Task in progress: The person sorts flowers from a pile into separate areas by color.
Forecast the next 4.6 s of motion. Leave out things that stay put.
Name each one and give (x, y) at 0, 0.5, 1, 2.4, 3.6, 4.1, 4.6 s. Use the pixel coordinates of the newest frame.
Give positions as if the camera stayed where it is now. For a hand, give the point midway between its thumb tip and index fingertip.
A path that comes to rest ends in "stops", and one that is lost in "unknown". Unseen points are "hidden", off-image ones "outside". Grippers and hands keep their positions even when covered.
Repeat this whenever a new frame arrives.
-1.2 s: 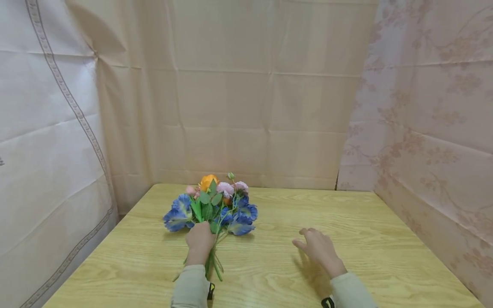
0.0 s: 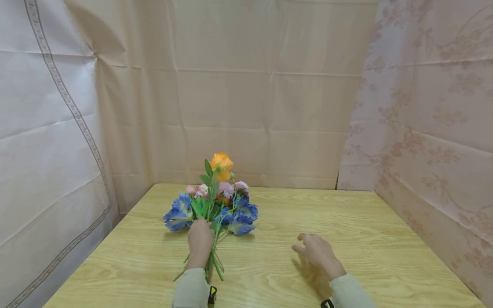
orange rose: (215, 183) (227, 176) (255, 173) (290, 189) hidden (366, 216) hidden
left hand: (210, 225) (221, 224) (251, 229) (275, 241) (269, 250) stops
right hand: (296, 244) (294, 244) (286, 242) (312, 252) unknown

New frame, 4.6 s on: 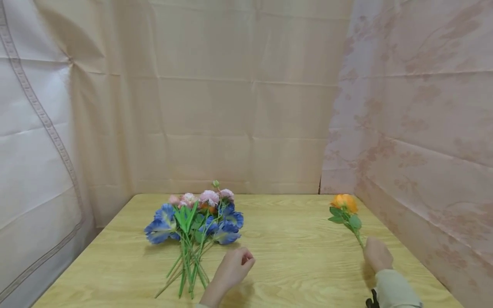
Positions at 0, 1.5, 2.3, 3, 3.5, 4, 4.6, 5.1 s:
pink tulip: (181, 220) (181, 220) (180, 223) (179, 225) (180, 225) (179, 216) (196, 205) (227, 202)
left hand: (255, 261) (199, 253) (193, 254) (186, 250) (192, 253) (190, 244) (205, 231) (235, 235)

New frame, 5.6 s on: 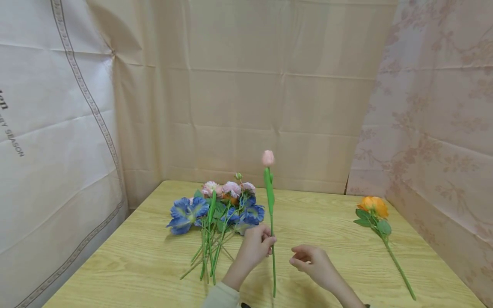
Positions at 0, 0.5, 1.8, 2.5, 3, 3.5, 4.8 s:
pink tulip: (271, 201) (281, 207) (308, 216) (332, 226) (337, 234) stops
left hand: (275, 239) (284, 244) (278, 244) (277, 250) (277, 253) (278, 257) (226, 248)
right hand: (291, 255) (281, 262) (317, 260) (342, 261) (347, 264) (348, 265) (336, 261)

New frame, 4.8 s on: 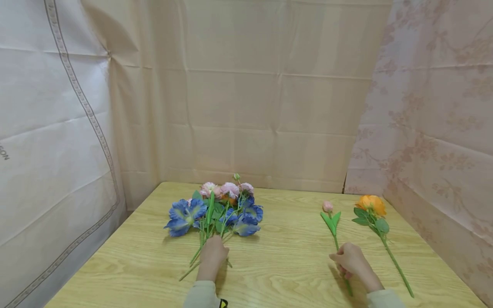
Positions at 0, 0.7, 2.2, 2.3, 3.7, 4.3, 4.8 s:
blue iris: (185, 218) (184, 219) (224, 174) (228, 173) (289, 184) stops
left hand: (224, 249) (224, 245) (230, 231) (232, 231) (283, 254) stops
right hand: (334, 260) (334, 260) (324, 261) (322, 261) (282, 259) (282, 262) (289, 261)

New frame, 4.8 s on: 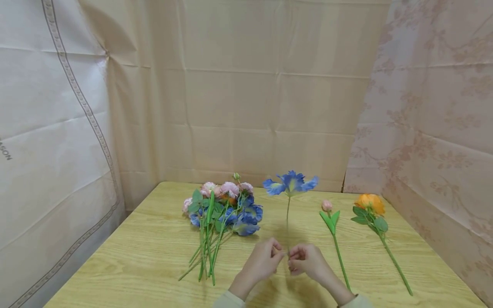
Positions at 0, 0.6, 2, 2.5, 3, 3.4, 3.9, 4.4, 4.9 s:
blue iris: (290, 186) (295, 199) (293, 212) stops
left hand: (284, 252) (283, 257) (282, 268) (268, 256) (237, 237) (218, 234) (217, 245) stops
right hand: (289, 260) (300, 261) (300, 265) (300, 265) (299, 265) stops

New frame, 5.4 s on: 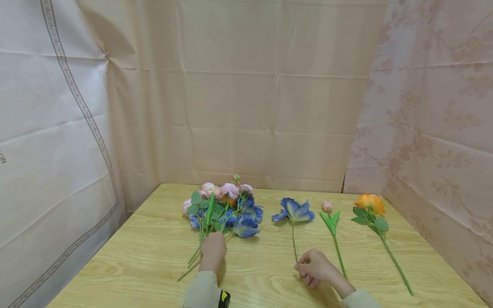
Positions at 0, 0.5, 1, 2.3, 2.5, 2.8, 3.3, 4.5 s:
blue iris: (244, 226) (245, 228) (247, 223) (241, 192) (238, 188) (238, 186) (251, 192) (276, 193)
left hand: (221, 242) (223, 241) (221, 237) (231, 214) (231, 211) (238, 214) (256, 223) (278, 234)
right hand: (296, 269) (296, 269) (296, 270) (296, 269) (296, 269) (296, 269) (292, 260) (280, 255)

